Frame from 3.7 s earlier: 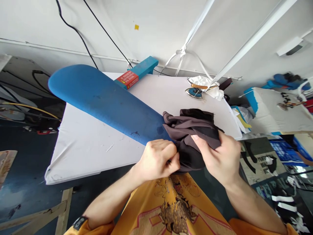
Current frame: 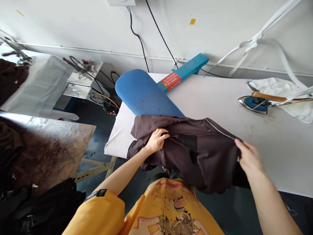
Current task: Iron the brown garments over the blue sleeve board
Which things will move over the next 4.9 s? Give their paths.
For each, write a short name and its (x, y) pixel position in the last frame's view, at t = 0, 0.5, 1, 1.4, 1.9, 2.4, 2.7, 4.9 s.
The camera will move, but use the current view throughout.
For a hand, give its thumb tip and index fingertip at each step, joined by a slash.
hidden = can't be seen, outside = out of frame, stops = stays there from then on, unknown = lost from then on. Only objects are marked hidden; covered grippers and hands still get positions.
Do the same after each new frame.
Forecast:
dark brown zippered garment: (191, 150) (182, 149) (182, 152) (180, 154) (178, 154) (181, 157) (184, 156) (188, 149)
blue steam iron with wooden handle: (256, 104) (256, 104) (256, 104) (256, 104) (256, 104) (256, 104) (256, 104) (230, 142)
left hand: (162, 139)/(170, 136) (165, 139)/(171, 139) (168, 144)/(171, 147) (171, 147)/(173, 148) (169, 148)/(172, 151) (174, 143)/(174, 145) (179, 140)/(179, 134) (179, 148)/(174, 131)
right hand: (233, 139)/(232, 141) (198, 132)/(194, 126) (188, 145)/(181, 135) (188, 146)/(179, 137) (188, 149)/(177, 143) (188, 153)/(177, 148) (188, 156)/(177, 150) (230, 129)/(227, 122)

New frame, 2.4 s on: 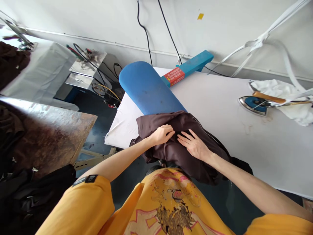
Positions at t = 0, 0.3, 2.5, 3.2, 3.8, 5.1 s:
dark brown zippered garment: (180, 148) (183, 146) (187, 141) (149, 131) (177, 142) (182, 146)
blue steam iron with wooden handle: (255, 104) (255, 104) (227, 138) (185, 141) (224, 136) (211, 130)
left hand: (175, 133)/(174, 136) (179, 132)/(179, 126) (179, 140)/(175, 123) (137, 123)/(137, 111) (171, 149)/(169, 152) (157, 164)/(154, 172)
right hand: (187, 144)/(177, 139) (187, 147)/(177, 141) (229, 123)/(227, 117) (176, 138)/(175, 139) (224, 129)/(223, 130) (218, 123)/(215, 124)

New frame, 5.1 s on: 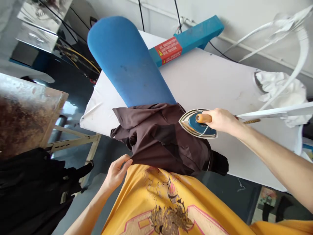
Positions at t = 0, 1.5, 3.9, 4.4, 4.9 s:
dark brown zippered garment: (164, 140) (154, 143) (172, 137) (150, 138) (142, 139)
blue steam iron with wooden handle: (200, 124) (154, 129) hidden (151, 123) (134, 126)
left hand: (131, 160)/(128, 167) (130, 161)/(127, 169) (154, 128)/(148, 111) (142, 123)/(143, 108) (96, 110)/(106, 108)
right hand: (206, 120)/(204, 120) (176, 127)/(174, 129) unknown

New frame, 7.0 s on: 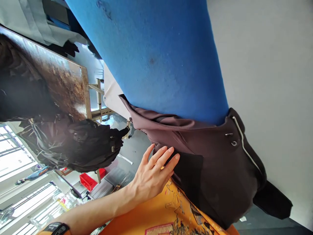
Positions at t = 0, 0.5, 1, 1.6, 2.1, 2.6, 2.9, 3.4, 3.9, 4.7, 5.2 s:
dark brown zippered garment: (205, 160) (208, 167) (209, 169) (175, 161) (186, 193) (182, 204) (184, 154) (174, 161) (177, 156) (206, 160) (184, 151)
left hand: (170, 169)/(178, 157) (173, 166)/(178, 149) (159, 126)/(159, 112) (146, 105)/(155, 97) (149, 133)/(155, 130) (87, 121)/(95, 115) (142, 76)/(139, 59) (159, 152)/(171, 142) (172, 151)/(175, 127) (172, 148)/(177, 121) (169, 150)/(177, 124)

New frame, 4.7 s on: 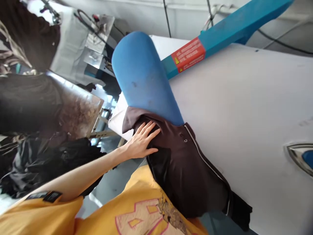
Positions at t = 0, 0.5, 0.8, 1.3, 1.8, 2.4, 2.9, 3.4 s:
dark brown zippered garment: (181, 163) (165, 154) (149, 140) (149, 140) (149, 140) (149, 140) (149, 140) (178, 158)
blue steam iron with wooden handle: (259, 187) (230, 184) (140, 152) (124, 149) (138, 156) (177, 165) (232, 147) hidden
left hand: (157, 149)/(160, 130) (154, 151)/(160, 131) (120, 134)/(131, 121) (101, 131)/(110, 125) (107, 135)/(116, 130) (117, 137)/(125, 134) (126, 140)/(133, 138) (136, 124)/(139, 111)

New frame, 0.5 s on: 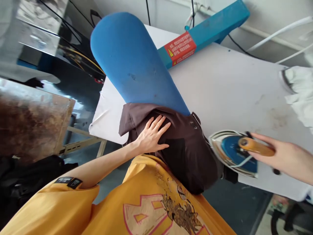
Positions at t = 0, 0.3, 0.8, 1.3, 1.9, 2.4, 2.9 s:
dark brown zippered garment: (176, 145) (156, 136) (156, 136) (156, 136) (156, 136) (156, 136) (184, 147)
blue steam iron with wooden handle: (236, 152) (173, 144) (162, 143) (176, 145) (206, 144) (229, 124) hidden
left hand: (167, 144)/(170, 124) (139, 132)/(147, 116) (114, 133)/(123, 124) (122, 136)/(130, 129) (138, 135)/(143, 131) (149, 137)/(153, 134) (150, 119)/(150, 105)
right hand: (249, 152)/(251, 136) (179, 153)/(178, 133) (168, 149)/(161, 139) (182, 150)/(174, 143) (217, 146)/(205, 140) (232, 119)/(233, 118) unknown

